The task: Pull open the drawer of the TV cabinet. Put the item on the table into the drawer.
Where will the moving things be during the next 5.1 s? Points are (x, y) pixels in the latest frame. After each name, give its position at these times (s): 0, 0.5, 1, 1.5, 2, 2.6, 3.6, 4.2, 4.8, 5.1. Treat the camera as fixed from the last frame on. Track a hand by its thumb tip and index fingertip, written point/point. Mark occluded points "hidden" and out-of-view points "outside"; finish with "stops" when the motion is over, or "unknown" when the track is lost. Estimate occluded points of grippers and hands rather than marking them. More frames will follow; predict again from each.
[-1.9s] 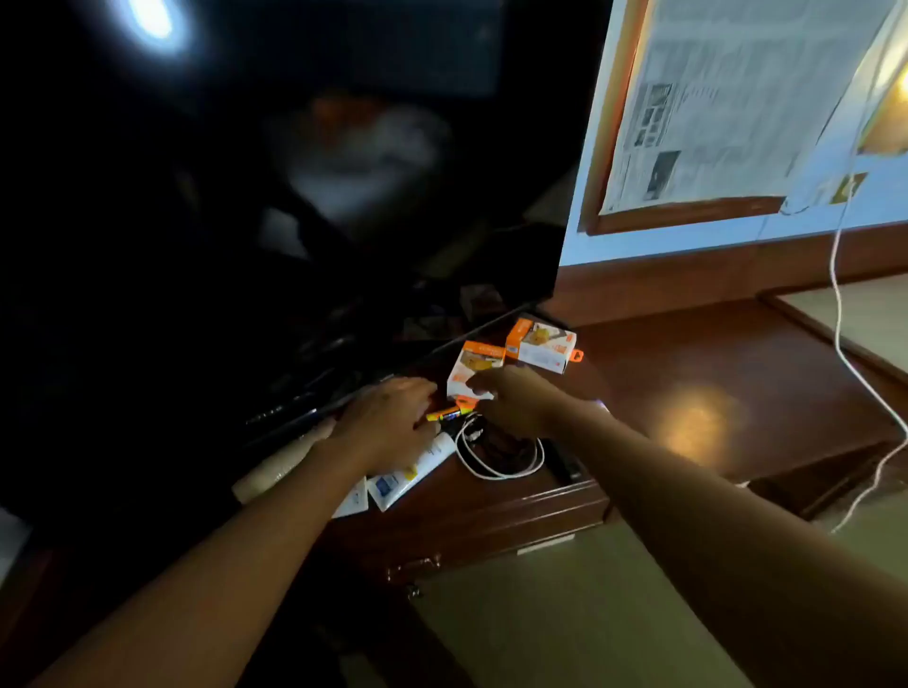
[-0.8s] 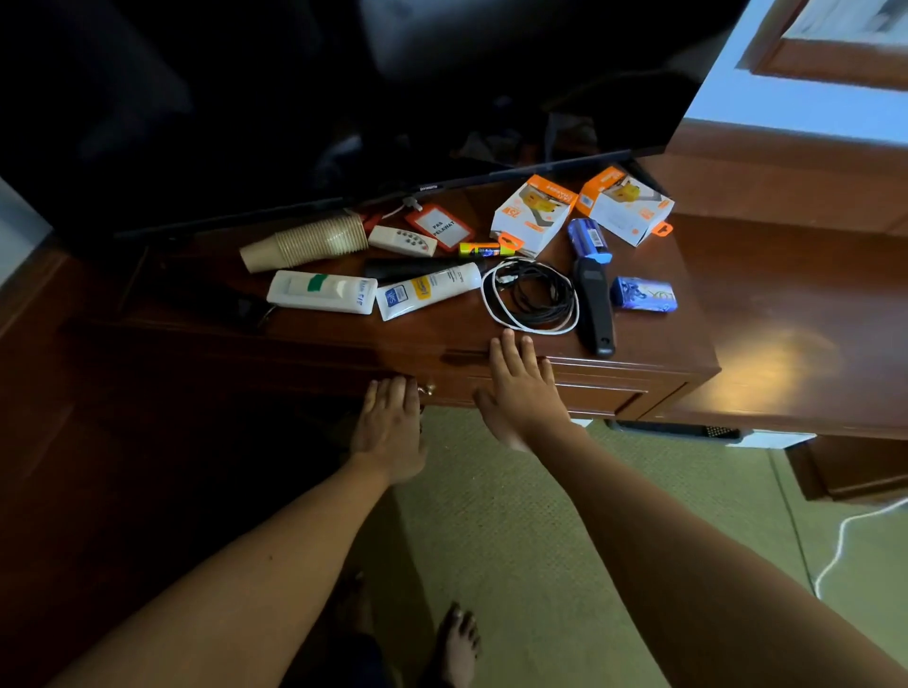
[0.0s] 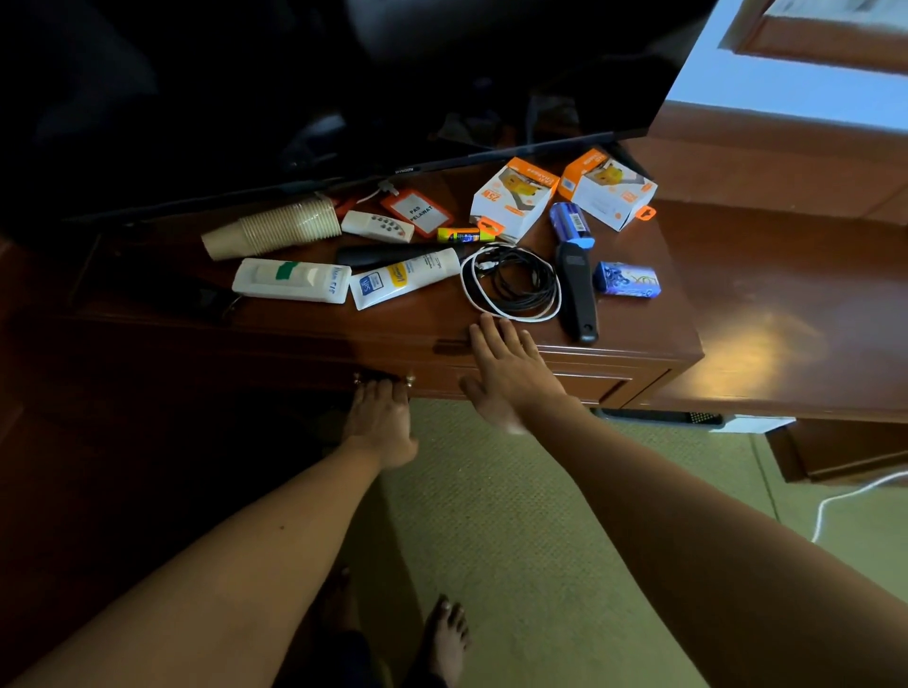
wooden drawer: (386, 372) (382, 382) (367, 402) (359, 416) (359, 424) (485, 441) stops
orange and white charger box: (514, 199) (514, 199) (514, 199) (514, 199) (514, 199) (514, 199) (514, 199) (531, 187) (526, 186) (526, 180)
left hand: (416, 436)/(402, 387) (447, 446)/(394, 389) (444, 517)/(388, 450) (440, 600)/(380, 516) (436, 660)/(377, 564) (460, 672)/(417, 588) (559, 239)/(562, 217) (543, 211)/(525, 171) (532, 213)/(546, 172) (562, 174)/(542, 150)
right hand: (461, 372)/(476, 318) (457, 374)/(477, 320) (454, 371)/(478, 322) (452, 371)/(479, 324) (450, 376)/(480, 328) (457, 407)/(480, 369) (631, 263)/(621, 242) (609, 209)/(612, 178) (627, 224)/(627, 161) (617, 171)/(615, 152)

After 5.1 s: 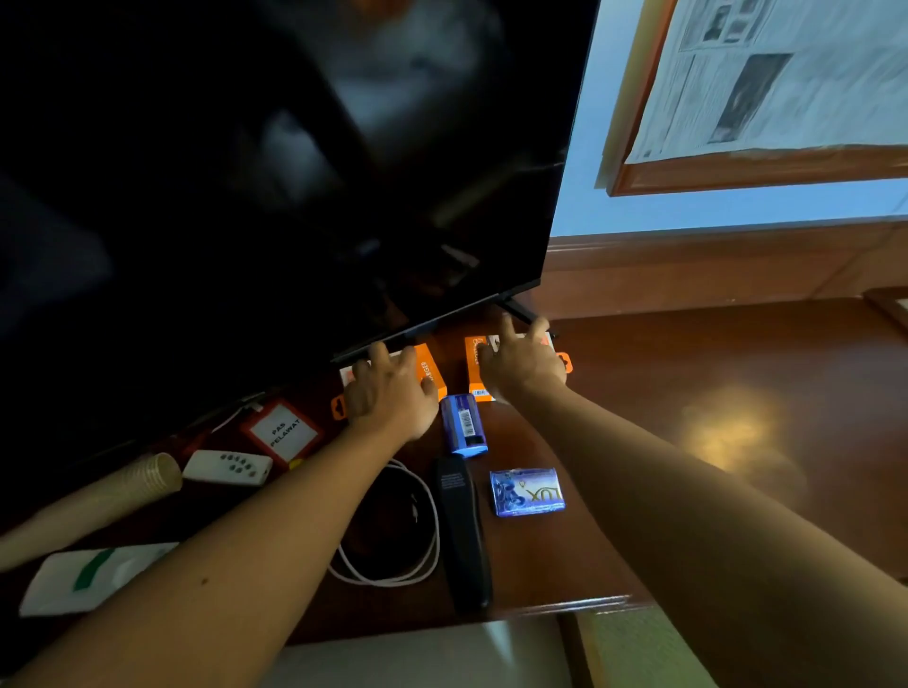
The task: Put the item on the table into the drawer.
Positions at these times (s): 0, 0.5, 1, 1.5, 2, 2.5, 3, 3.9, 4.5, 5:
orange and white charger box: (397, 379) (398, 381) (395, 385) (398, 381) (397, 393) outside outside outside outside outside
orange and white charger box: (508, 366) (526, 375) (501, 376) (501, 374) (512, 373) outside outside outside outside outside
left hand: (429, 376)/(407, 347) (428, 368)/(399, 349) (449, 396)/(397, 348) (455, 369)/(384, 358) (446, 417)/(373, 350) outside/(385, 615) outside outside outside (472, 515)/(461, 475)
right hand: (495, 357)/(493, 330) (474, 367)/(490, 342) (475, 390)/(499, 328) (471, 380)/(514, 341) (481, 376)/(536, 333) outside/(576, 630) outside outside outside (533, 546)/(528, 495)

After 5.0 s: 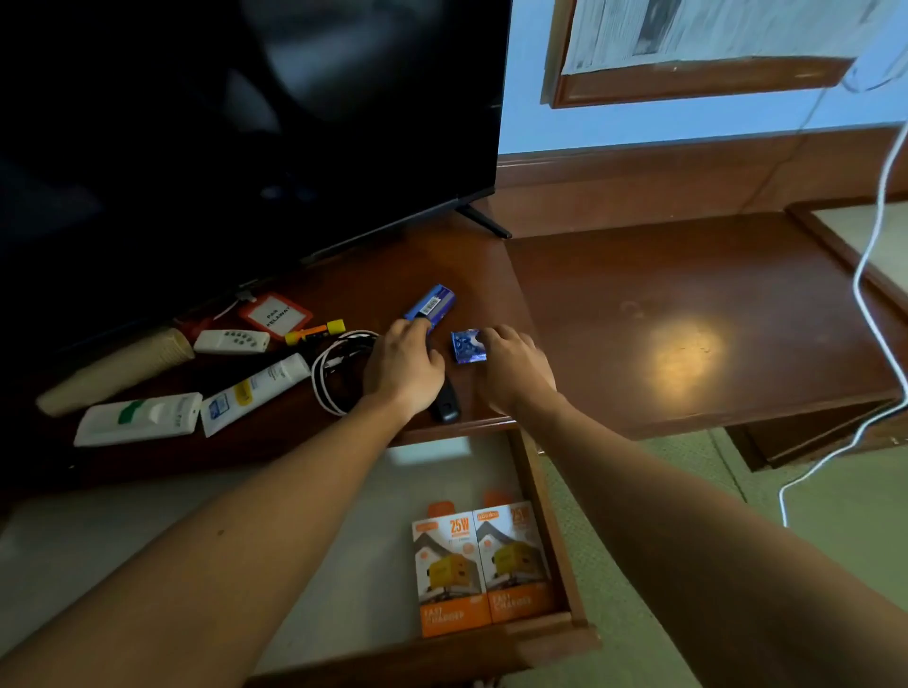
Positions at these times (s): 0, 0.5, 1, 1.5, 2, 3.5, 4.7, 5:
blue wrapped soap bar: (430, 306) (441, 301) (433, 317) (367, 521) (337, 569) (394, 535) (371, 533) (371, 533)
blue wrapped soap bar: (471, 345) (470, 339) (478, 368) (420, 516) (371, 573) (378, 616) stops
black hair clipper: (441, 397) (441, 397) (441, 397) (441, 397) (441, 397) (441, 397) (415, 368) (419, 362)
left hand: (435, 346)/(426, 323) (446, 311)/(437, 284) (442, 330)/(425, 299) (385, 531)/(359, 496) (356, 581)/(337, 538) (385, 531)/(386, 492) (283, 415)/(290, 383) (272, 404)/(274, 358)
right hand: (484, 372)/(480, 339) (472, 360)/(470, 316) (473, 395)/(483, 350) (402, 539)/(429, 491) (358, 590)/(386, 539) (429, 561)/(435, 532) (398, 410)/(409, 395) (403, 384)/(430, 366)

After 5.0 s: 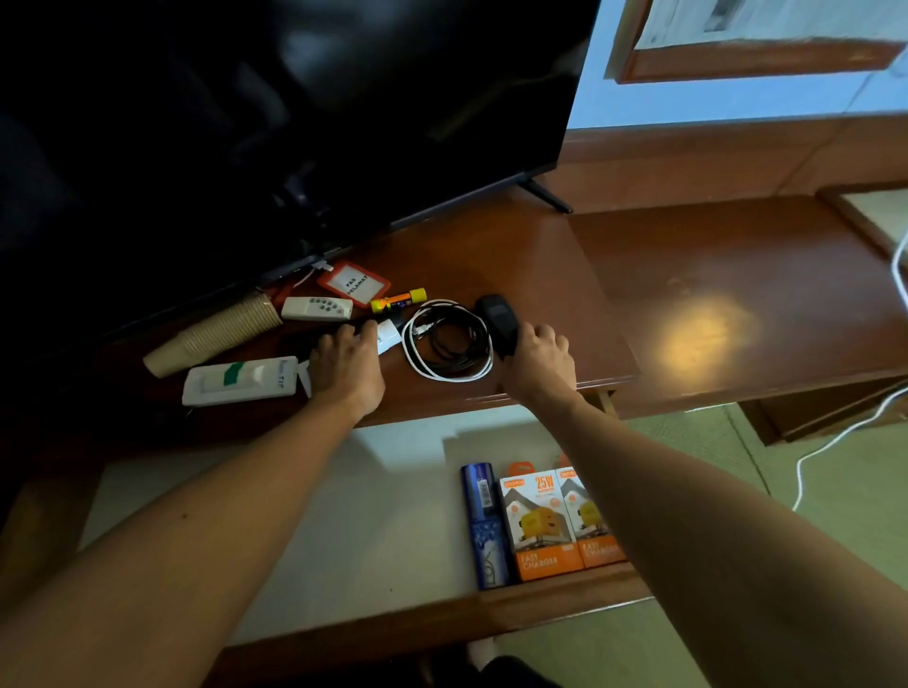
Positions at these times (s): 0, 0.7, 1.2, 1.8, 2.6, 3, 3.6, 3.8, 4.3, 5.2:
white lotion tube: (355, 355) (397, 365) (379, 507) (381, 535) (419, 549) (418, 546) (420, 541) (406, 531) (366, 539) (433, 539)
black hair clipper: (502, 331) (508, 352) (440, 512) (433, 518) (446, 542) (446, 533) (444, 534) (442, 533) (441, 510) (461, 481)
left hand: (369, 368)/(368, 323) (403, 386)/(392, 341) (388, 513)/(374, 483) (396, 528)/(373, 495) (414, 530)/(399, 474) (416, 533)/(401, 471) (438, 541)/(399, 485) (419, 539)/(392, 501) (379, 540)/(352, 493) (447, 534)/(426, 493)
right hand: (498, 349)/(520, 333) (495, 384)/(522, 359) (432, 544)/(460, 499) (433, 537)/(451, 496) (439, 515)/(430, 467) (445, 523)/(438, 474) (443, 510)/(445, 465) (444, 502)/(450, 483) (433, 532)/(454, 500) (445, 498)/(476, 467)

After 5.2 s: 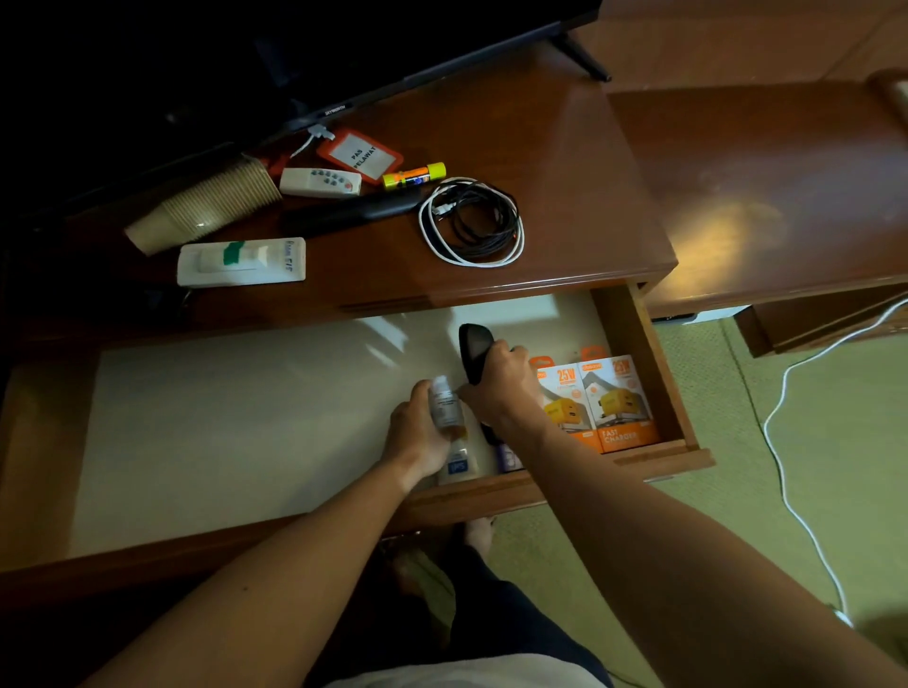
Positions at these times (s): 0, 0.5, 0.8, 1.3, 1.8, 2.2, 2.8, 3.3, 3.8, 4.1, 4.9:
white lotion tube: (450, 428) (470, 448) (456, 430) stops
black hair clipper: (481, 372) (483, 370) (416, 413) (397, 431) (414, 432) (417, 430) (403, 415) stops
white remote with green tape: (241, 261) (241, 261) (241, 261) (241, 261) (241, 261) (241, 261) (241, 261) (241, 261) (239, 261) (239, 255) (293, 271)
long slim black remote: (352, 211) (352, 211) (352, 211) (352, 211) (352, 211) (352, 211) (352, 211) (352, 211) (338, 212) (336, 211) (346, 277)
left hand: (466, 423)/(442, 385) (459, 422)/(447, 390) (365, 412)/(360, 395) (370, 414)/(372, 397) (368, 415)/(368, 396) (370, 422)/(374, 395) (368, 425)/(372, 393) (333, 292)/(339, 258) (263, 286)/(270, 224) (260, 278)/(267, 216) (320, 284)/(282, 229)
right hand: (465, 389)/(495, 359) (468, 388)/(495, 361) (409, 427)/(433, 389) (400, 436)/(412, 367) (412, 412)/(424, 372) (412, 394)/(429, 364) (441, 405)/(440, 373) (389, 277)/(388, 258) (367, 242)/(345, 185) (364, 236)/(346, 187) (336, 284)/(375, 277)

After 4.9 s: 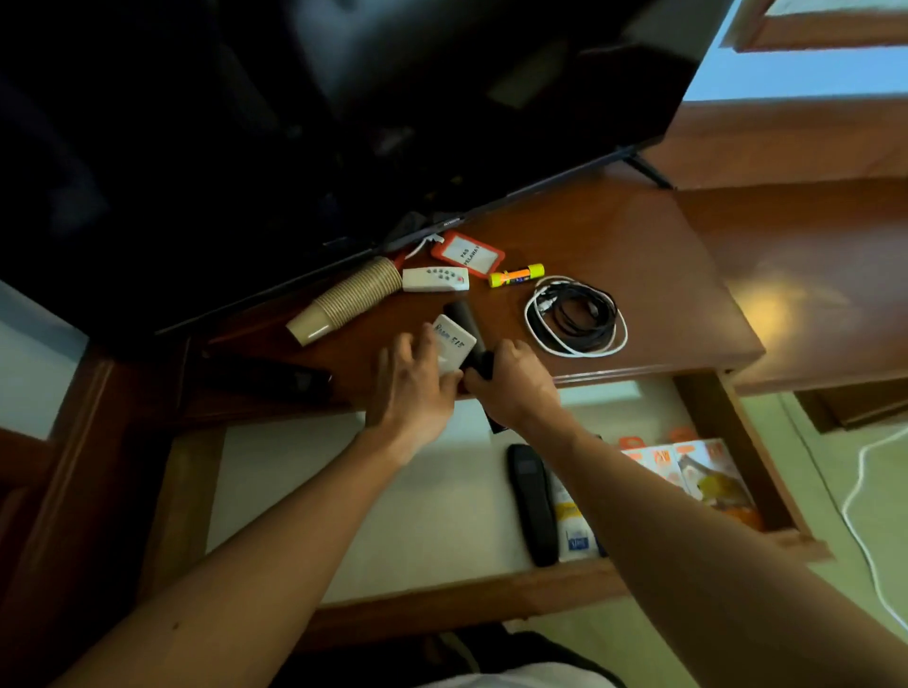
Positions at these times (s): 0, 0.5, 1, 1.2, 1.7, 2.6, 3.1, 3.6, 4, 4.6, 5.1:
white remote with green tape: (437, 360) (432, 468) (449, 491) (453, 501) (478, 519) (453, 527) stops
long slim black remote: (477, 365) (494, 466) (499, 498) (500, 502) (507, 504) (485, 499) stops
small white remote: (436, 279) (436, 279) (436, 279) (436, 279) (436, 279) (436, 279) (429, 295) (438, 315) (442, 363) (439, 500) (445, 541)
glossy black remote: (270, 376) (270, 376) (270, 376) (270, 376) (270, 376) (276, 373) (291, 376) (335, 374) (390, 372) (392, 508) (406, 520)
left hand: (455, 370)/(423, 323) (452, 468)/(425, 443) (471, 483)/(435, 456) (468, 483)/(439, 438) (488, 504)/(461, 459) (332, 392)/(344, 342) (344, 388)/(348, 352) (377, 383)/(375, 337) (394, 393)/(390, 343) (408, 487)/(382, 457) (405, 499)/(392, 452)
right hand: (467, 371)/(496, 363) (487, 482)/(512, 469) (496, 504)/(511, 491) (494, 465)/(502, 439) (500, 466)/(488, 441) (442, 336)/(426, 277) (439, 338)/(430, 291) (429, 336)/(446, 302) (424, 383)/(443, 321) (432, 521)/(440, 482) (433, 535)/(439, 497)

